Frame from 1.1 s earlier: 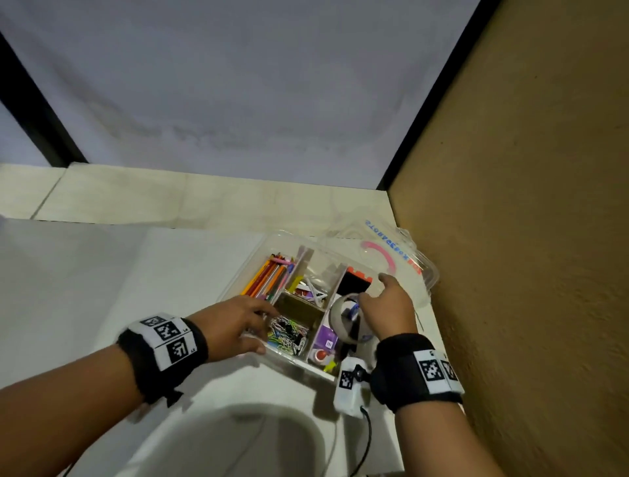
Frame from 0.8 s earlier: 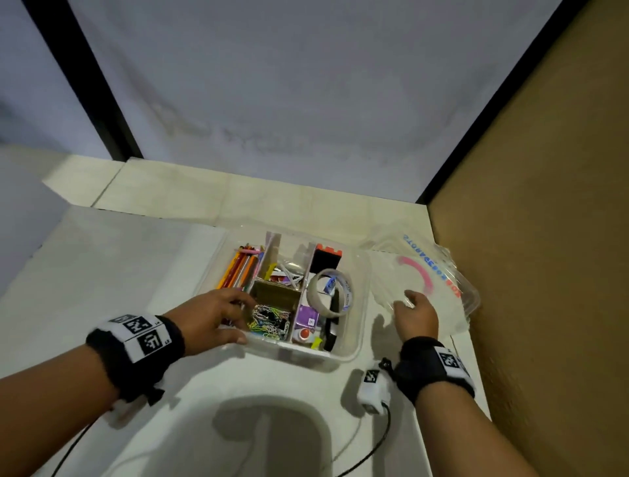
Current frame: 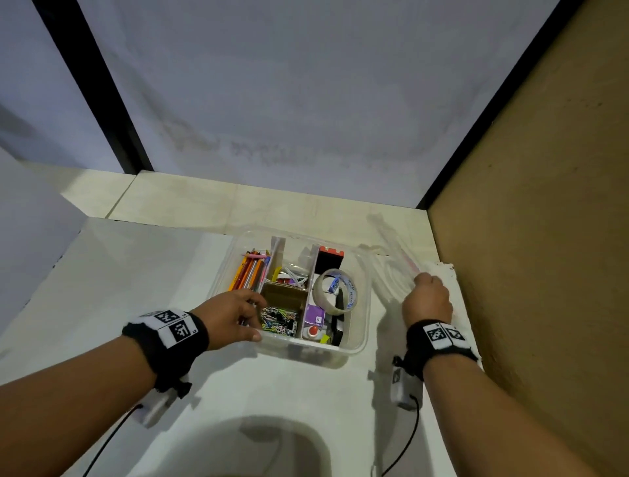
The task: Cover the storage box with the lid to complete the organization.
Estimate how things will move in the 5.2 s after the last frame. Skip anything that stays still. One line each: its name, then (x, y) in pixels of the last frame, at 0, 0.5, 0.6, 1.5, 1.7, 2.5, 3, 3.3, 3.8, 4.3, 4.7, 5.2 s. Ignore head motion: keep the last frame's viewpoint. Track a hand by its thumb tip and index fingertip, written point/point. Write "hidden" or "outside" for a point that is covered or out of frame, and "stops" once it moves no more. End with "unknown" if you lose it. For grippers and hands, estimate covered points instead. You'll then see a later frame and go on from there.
clear plastic lid with pink handle: (397, 256) (454, 163) (408, 183) (315, 251) (315, 232) (280, 310) (290, 278) (289, 279) (297, 290) (289, 291) stops
left hand: (264, 336)/(258, 336) (282, 303)/(275, 304) (290, 273)/(284, 280) (252, 268)/(254, 268) (271, 271)/(265, 266) (238, 236)/(234, 240) (220, 249)/(220, 239) (219, 257)/(215, 242) (232, 257)/(223, 240) (226, 255)/(215, 240) (226, 252)/(217, 241) (222, 266)/(213, 263)
right hand: (423, 295)/(419, 282) (439, 225)/(441, 216) (392, 236)/(402, 225) (362, 268)/(373, 264) (332, 275)/(351, 256) (332, 265)/(338, 240) (358, 285)/(376, 275) (362, 283)/(378, 276) (378, 311)/(390, 293) (365, 316)/(375, 304) (358, 320)/(375, 298) (367, 310)/(372, 280)

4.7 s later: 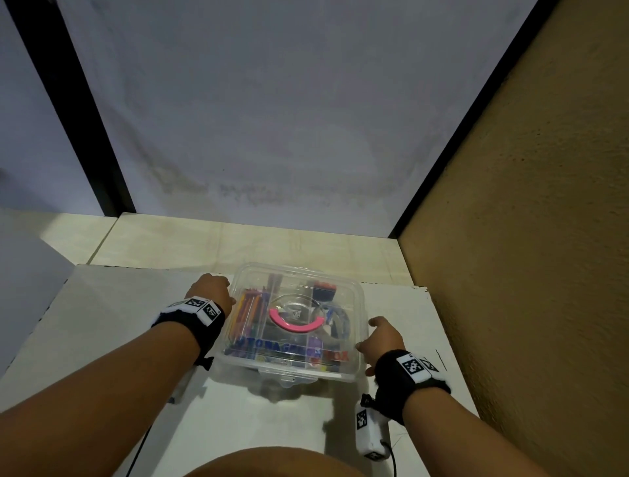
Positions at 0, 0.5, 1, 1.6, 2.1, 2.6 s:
left hand: (233, 292)/(222, 281) (230, 305)/(219, 303) (227, 306)/(220, 317) (286, 378)/(288, 312) (286, 380)/(285, 316) (289, 370)/(286, 315)
right hand: (358, 345)/(369, 323) (366, 336)/(366, 307) (367, 329)/(367, 309) (314, 322)/(311, 266) (310, 329)/(303, 281) (318, 315)/(318, 276)

